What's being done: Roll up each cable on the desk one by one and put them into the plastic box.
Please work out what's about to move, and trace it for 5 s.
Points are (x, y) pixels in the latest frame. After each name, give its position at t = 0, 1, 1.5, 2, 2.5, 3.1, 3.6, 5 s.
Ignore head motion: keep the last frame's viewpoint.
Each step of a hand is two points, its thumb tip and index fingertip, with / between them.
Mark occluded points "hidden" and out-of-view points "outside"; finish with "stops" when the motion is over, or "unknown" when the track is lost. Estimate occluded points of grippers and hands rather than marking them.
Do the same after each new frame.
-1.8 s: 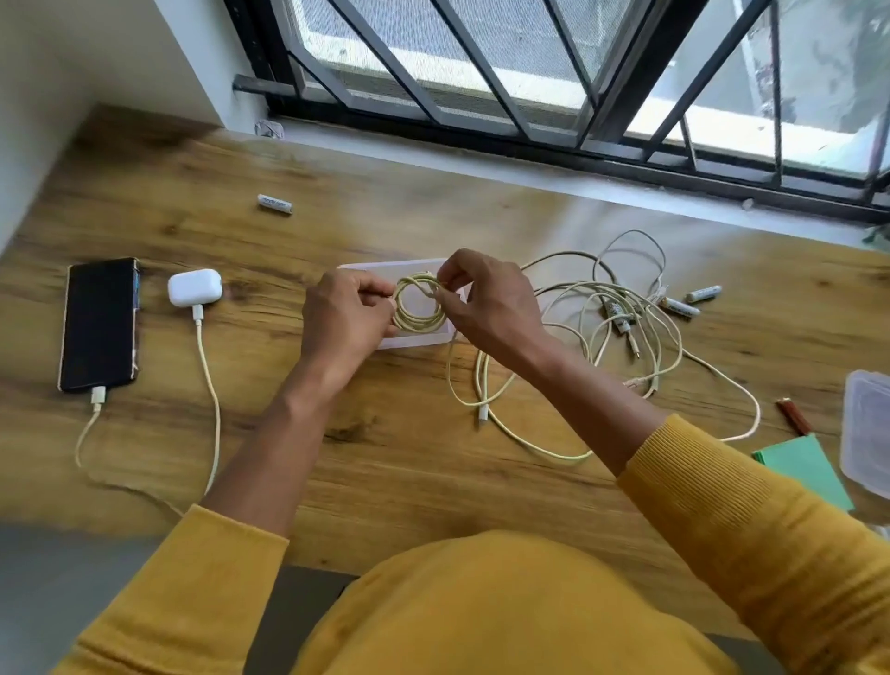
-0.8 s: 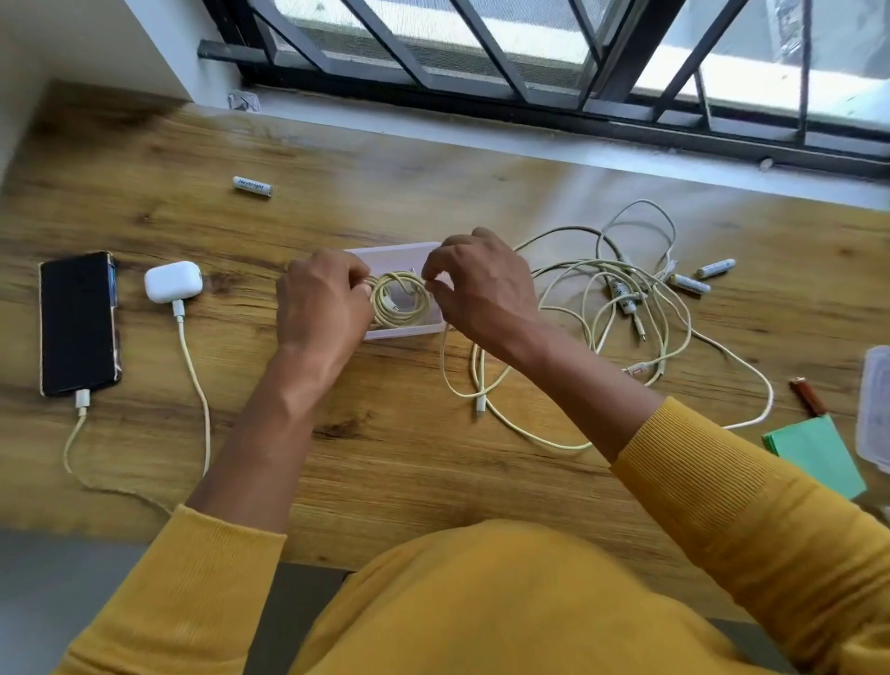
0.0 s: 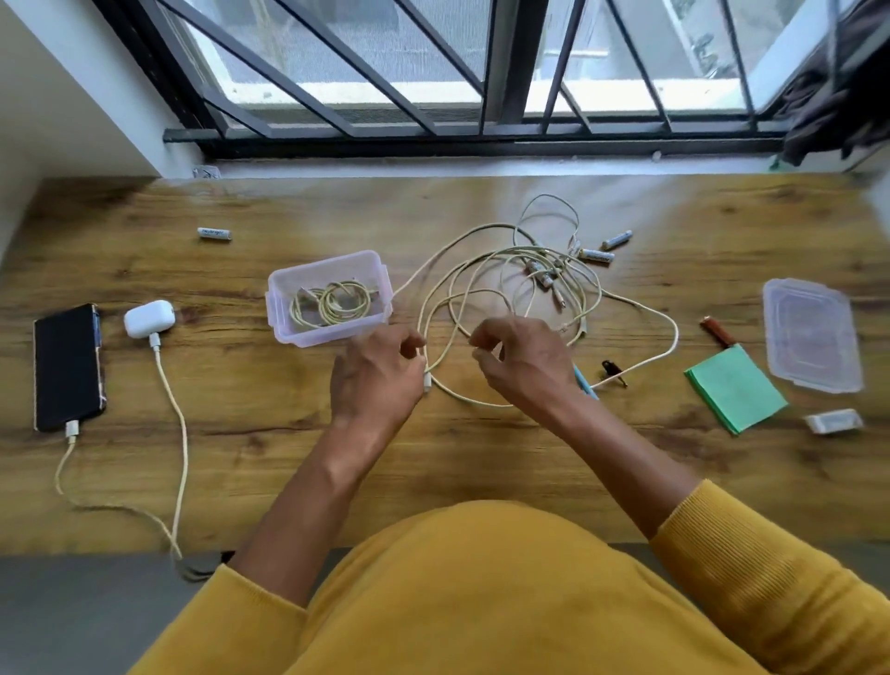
cream charging cable: (480, 264) (487, 305) (535, 255) (515, 240) (538, 226) (525, 230) (524, 241) (494, 210)
left hand: (420, 352)/(424, 339) (437, 290)/(460, 285) (473, 281)/(505, 223) (469, 203)/(476, 235) (520, 259)/(522, 303) (520, 234)/(519, 272) (525, 220)/(531, 249) (460, 135)/(484, 182)
right hand: (478, 349)/(473, 342) (492, 325)/(496, 303) (570, 256)/(541, 278) (570, 258)/(541, 286) (649, 143)/(627, 97) (562, 225)/(528, 193) (542, 227)/(514, 196) (531, 248)/(491, 260)

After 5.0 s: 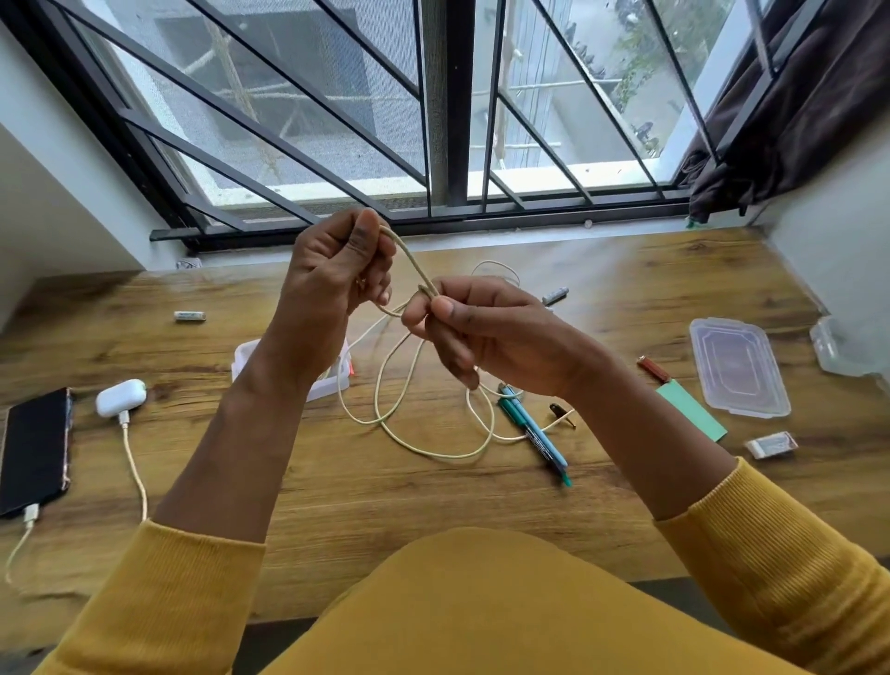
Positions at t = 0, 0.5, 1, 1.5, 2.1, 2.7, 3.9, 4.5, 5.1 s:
cream charging cable: (420, 276) (497, 228) (465, 266) (458, 282) (482, 217) (481, 228) (439, 274) (483, 247) (458, 291)
left hand: (372, 219)/(393, 253) (469, 322)/(486, 353) (435, 276)/(458, 319) (435, 233)/(442, 267) (439, 288)/(454, 319) (463, 310)/(471, 316) (411, 237)/(420, 257) (468, 324)/(483, 317) (449, 317)/(446, 318)
right hand: (437, 302)/(403, 314) (511, 189)/(486, 149) (476, 272)/(449, 266) (468, 253)/(438, 319) (522, 174)/(475, 176) (471, 254)/(448, 217) (455, 249)/(442, 287) (473, 224)/(455, 208) (455, 327)/(420, 298)

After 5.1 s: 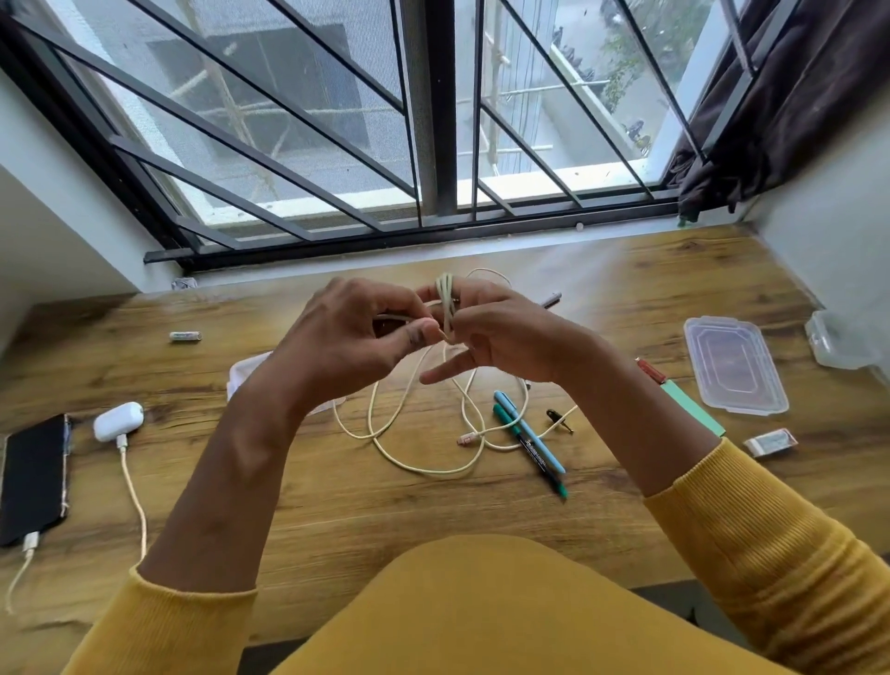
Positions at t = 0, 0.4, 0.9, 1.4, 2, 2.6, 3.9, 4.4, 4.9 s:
cream charging cable: (445, 303) (419, 333) (423, 321) (447, 275) (436, 288) (423, 296) (403, 324) (416, 325) (409, 338)
left hand: (436, 331)/(434, 331) (424, 311)/(406, 311) (392, 269)/(391, 296) (403, 294)/(403, 292) (395, 266)/(421, 305) (385, 269)/(401, 308) (382, 294)/(380, 333) (396, 295)/(395, 334) (400, 279)/(402, 347)
right hand: (444, 340)/(409, 312) (437, 369)/(389, 361) (427, 315)/(389, 351) (448, 261)/(404, 254) (451, 288)/(416, 293) (465, 271)/(434, 290) (457, 321)/(445, 327) (443, 319)/(435, 331) (420, 330)/(429, 347)

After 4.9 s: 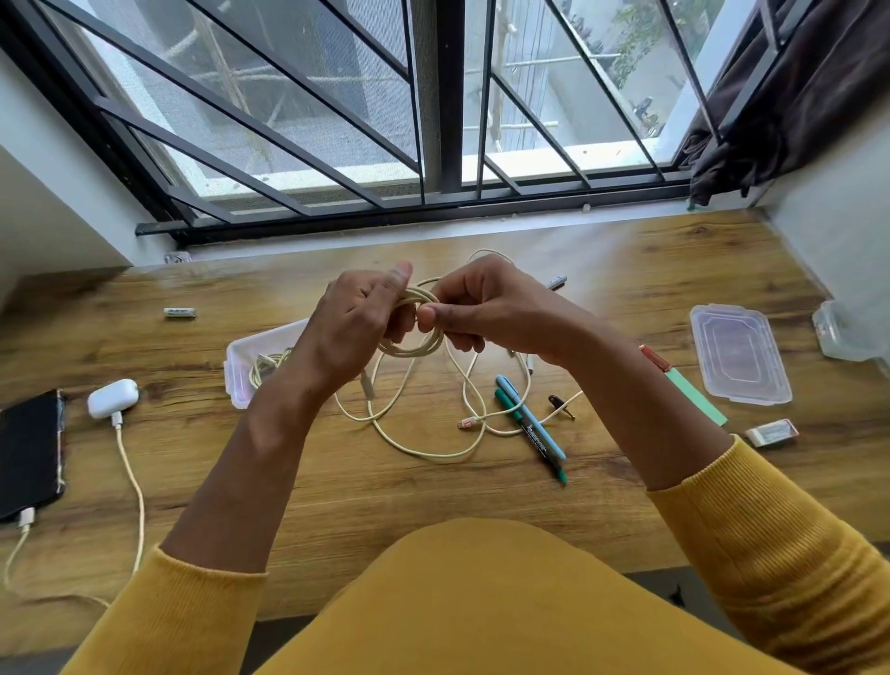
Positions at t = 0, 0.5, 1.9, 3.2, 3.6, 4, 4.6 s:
cream charging cable: (413, 322) (409, 319) (420, 311) (403, 290) (415, 298) (427, 293) (419, 284)
left hand: (405, 260)/(406, 330) (403, 263)/(399, 320) (406, 244)/(390, 311) (353, 236)/(371, 299) (386, 252)/(397, 295) (425, 262)/(426, 229) (386, 267)/(397, 268)
right hand: (425, 314)/(433, 331) (454, 291)/(445, 292) (441, 304)/(435, 275) (422, 273)/(423, 265) (431, 272)/(421, 259) (438, 260)/(433, 252) (434, 253)/(433, 252)

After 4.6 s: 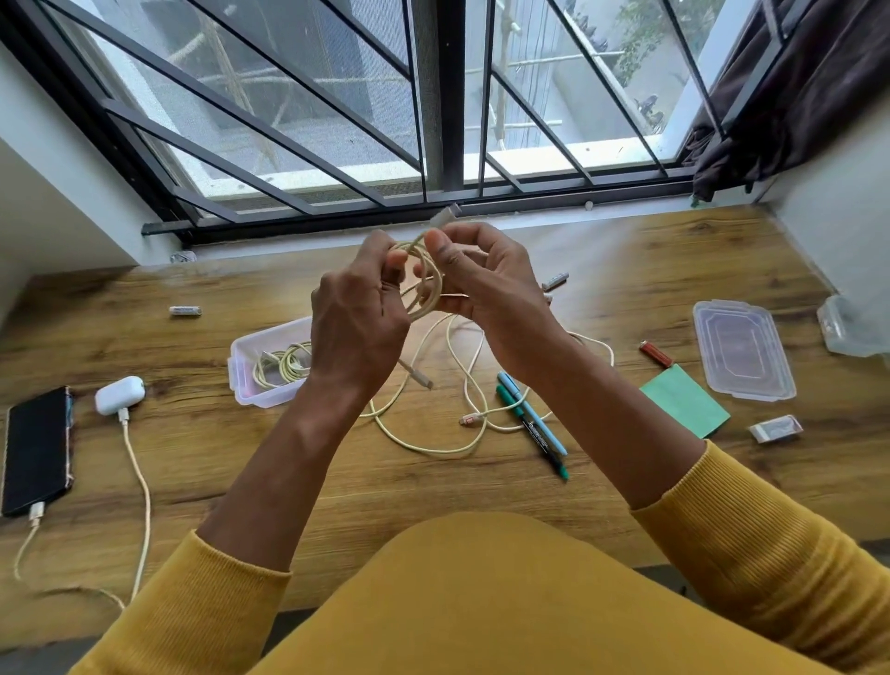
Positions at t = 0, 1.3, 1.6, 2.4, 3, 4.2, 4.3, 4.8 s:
cream charging cable: (419, 280) (350, 271) (364, 262) (397, 278) (383, 283) (400, 285) (402, 285) (409, 283)
left hand: (386, 263)/(397, 264) (320, 269)/(351, 274) (340, 255)/(364, 266) (360, 256)/(371, 280) (352, 264)/(375, 293) (370, 258)/(381, 281) (373, 261)/(385, 285) (391, 264)/(391, 222)
right hand: (433, 249)/(433, 248) (404, 300)/(402, 291) (408, 286)/(412, 282) (420, 294)/(421, 254) (416, 295)/(414, 289) (416, 285)/(423, 283) (415, 294)/(426, 276) (429, 281)/(433, 261)

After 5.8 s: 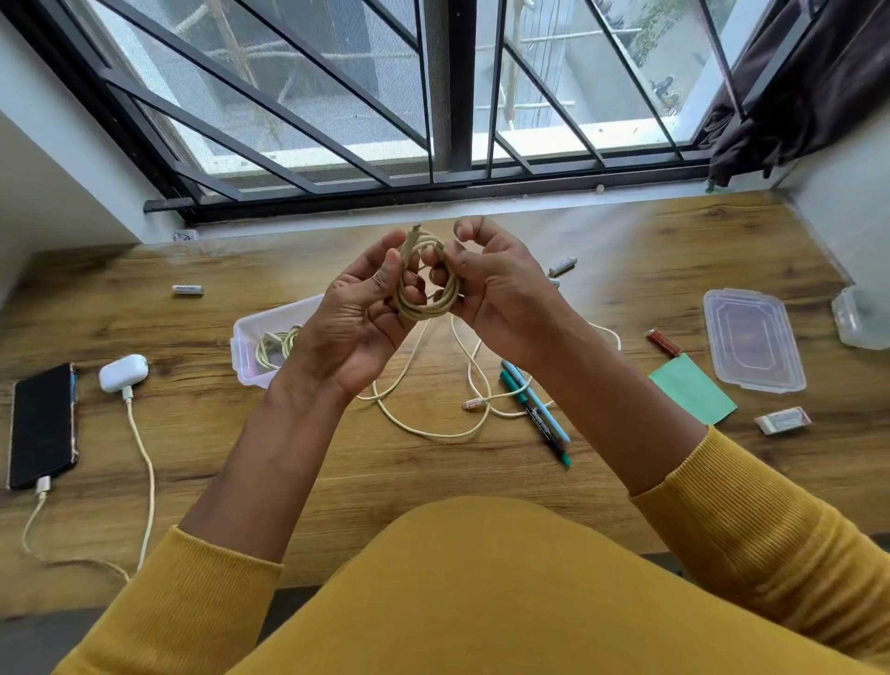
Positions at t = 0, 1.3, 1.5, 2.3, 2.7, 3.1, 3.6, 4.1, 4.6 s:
cream charging cable: (426, 277) (421, 273) (418, 275) (344, 362) (289, 336) (276, 337) (278, 340) stops
left hand: (399, 262)/(411, 238) (405, 261)/(394, 238) (398, 267)/(392, 246) (315, 354)/(330, 339) (267, 353)/(263, 341) (255, 339)/(255, 332) (255, 344)/(255, 328) (266, 328)/(271, 318) (355, 370)/(360, 357)
right hand: (444, 255)/(455, 242) (449, 244)/(431, 243) (439, 256)/(434, 243) (360, 360)/(366, 346) (313, 329)/(315, 323) (300, 333)/(300, 320) (298, 333)/(306, 332) (323, 322)/(317, 313) (408, 340)/(402, 334)

